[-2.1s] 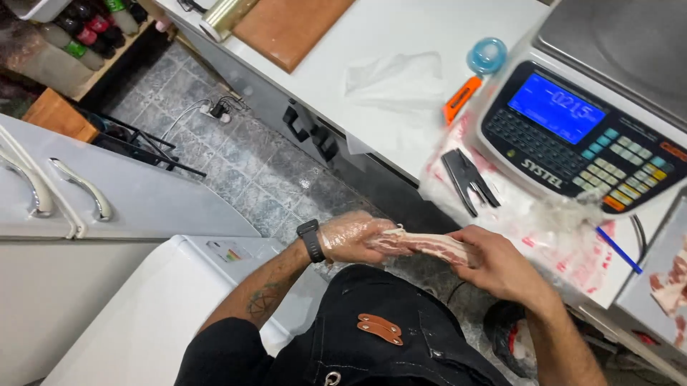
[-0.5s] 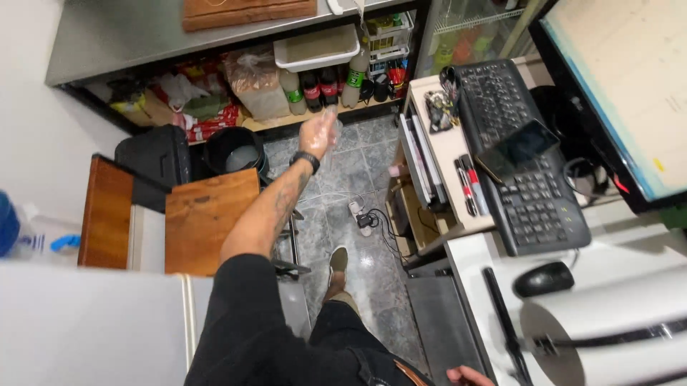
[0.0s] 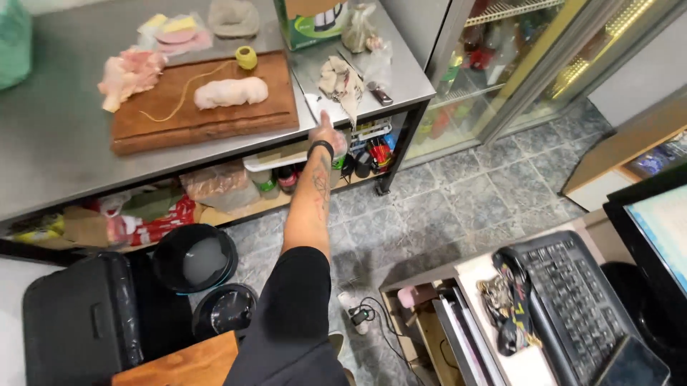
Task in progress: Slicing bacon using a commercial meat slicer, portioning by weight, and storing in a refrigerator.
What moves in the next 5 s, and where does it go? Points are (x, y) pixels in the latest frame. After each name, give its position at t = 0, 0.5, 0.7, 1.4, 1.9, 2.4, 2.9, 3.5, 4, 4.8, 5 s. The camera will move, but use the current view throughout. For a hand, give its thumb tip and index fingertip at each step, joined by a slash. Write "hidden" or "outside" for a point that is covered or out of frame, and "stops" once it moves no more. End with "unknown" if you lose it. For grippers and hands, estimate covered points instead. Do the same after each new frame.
white-handled knife: (311, 105) (365, 178) (458, 345) outside outside outside outside outside outside outside outside
left hand: (326, 113)/(338, 134) (366, 241)/(382, 268) outside outside outside outside outside outside outside unknown

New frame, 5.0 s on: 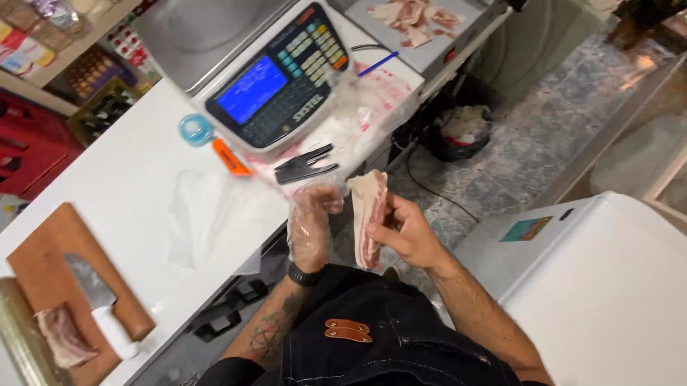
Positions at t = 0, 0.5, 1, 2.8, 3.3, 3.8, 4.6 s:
bacon slab: (369, 219) (560, 32) outside outside outside outside outside
left hand: (297, 193)/(334, 196) (456, 112)/(457, 114) (500, 36)/(492, 38) (482, 24)/(494, 7) outside outside outside
right hand: (365, 224)/(367, 205) (562, 34)/(557, 10) outside outside outside outside outside

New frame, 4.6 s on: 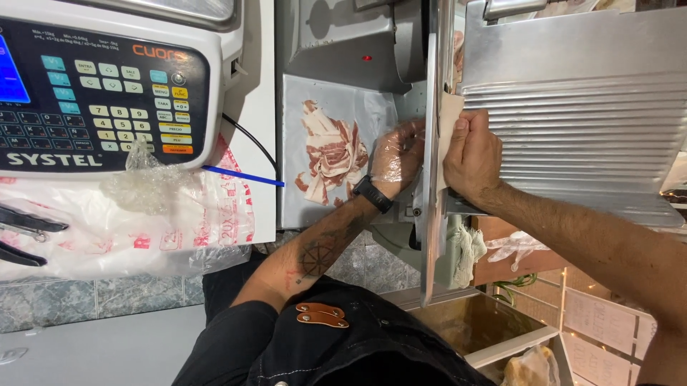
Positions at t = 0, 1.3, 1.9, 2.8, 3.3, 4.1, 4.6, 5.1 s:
bacon slab: (448, 134) (452, 73) (446, 107) (441, 210) (437, 206) (434, 194) (441, 175) (445, 167)
ribbed metal slicer carriage: (574, 116) (575, 46) (565, 82) (579, 210) (575, 200) (572, 186) (573, 173) (571, 162)
left hand: (426, 131)/(432, 121) (372, 122)/(371, 113) (308, 200)/(298, 161) (411, 210)/(433, 212) (422, 209)/(448, 212) (415, 206)/(437, 209) (412, 221)/(417, 207) (398, 262)/(388, 253)
right hand: (467, 120)/(460, 124) (470, 46)/(465, 56) (462, 82)/(461, 89) (455, 199)/(454, 192) (442, 218)/(443, 179) (450, 181)/(449, 170) (458, 160)/(456, 152) (463, 155)/(455, 151)

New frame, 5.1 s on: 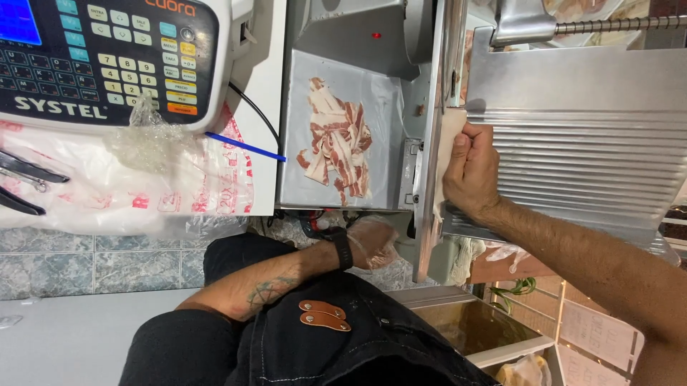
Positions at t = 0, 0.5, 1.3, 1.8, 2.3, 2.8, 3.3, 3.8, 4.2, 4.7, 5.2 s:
bacon slab: (449, 150) (451, 141) (453, 124) (454, 115) (456, 104) (456, 101) (457, 109) (456, 106) (456, 98) (457, 82) (461, 56)
ribbed metal slicer carriage: (574, 148) (576, 138) (577, 124) (583, 105) (585, 89) (584, 79) (586, 82) (592, 74) (590, 60) (590, 38) (592, 9)
thin bacon slice: hidden hidden hidden hidden (419, 115) (416, 112) (413, 116) (411, 113) (411, 112) (408, 110) (403, 107)
left hand: (396, 252)/(386, 242) (416, 139)/(423, 102) (430, 118)/(423, 94) (425, 115)/(416, 95) (423, 111)/(413, 90) (421, 106)/(410, 88) (413, 110)/(404, 92) (401, 107)/(399, 89) (397, 103)/(393, 86) (394, 101)/(385, 85) (379, 98)/(371, 79)
right hand: (467, 137)/(459, 134) (468, 126)/(462, 125) (472, 111)/(464, 109) (474, 96)/(466, 99) (475, 83)/(469, 88) (476, 77)/(472, 83) (476, 130)/(476, 132) (465, 133)/(464, 137) (465, 124)/(464, 127) (467, 107)/(465, 111) (471, 84)/(466, 87)

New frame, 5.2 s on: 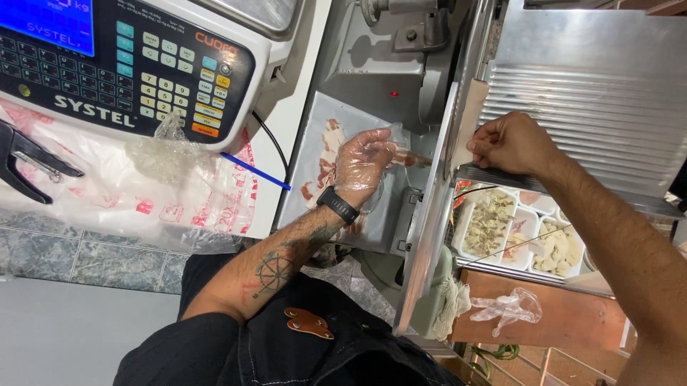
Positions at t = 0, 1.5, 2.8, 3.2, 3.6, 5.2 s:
bacon slab: (469, 122) (533, 133) (488, 295) (490, 306) (500, 319) hidden
ribbed metal slicer carriage: (588, 107) (500, 336) stops
thin bacon slice: (410, 159) (362, 155) hidden hidden hidden hidden
left hand: (389, 147)/(384, 128) (361, 132)/(385, 140) (343, 253)/(352, 251) (335, 239)/(354, 248) (308, 269)/(306, 255) unknown
right hand: (475, 149)/(470, 150) (553, 116)/(562, 100) (511, 305)/(524, 274) (510, 309)/(526, 295) (526, 325)/(541, 306) (274, 231)/(269, 227)

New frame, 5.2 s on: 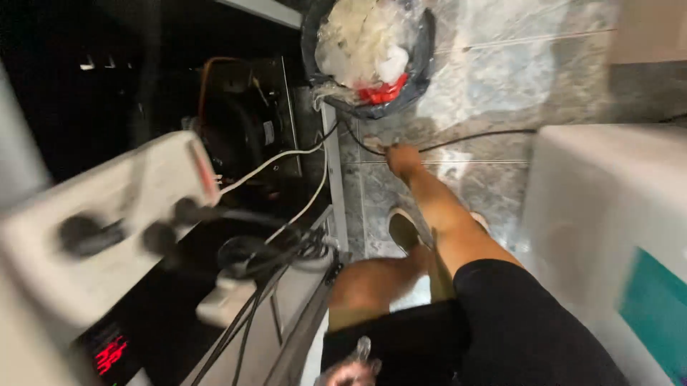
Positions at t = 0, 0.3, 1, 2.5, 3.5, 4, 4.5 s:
right hand: (388, 145)/(387, 152) (371, 144)/(372, 140) (358, 217)/(367, 208) unknown

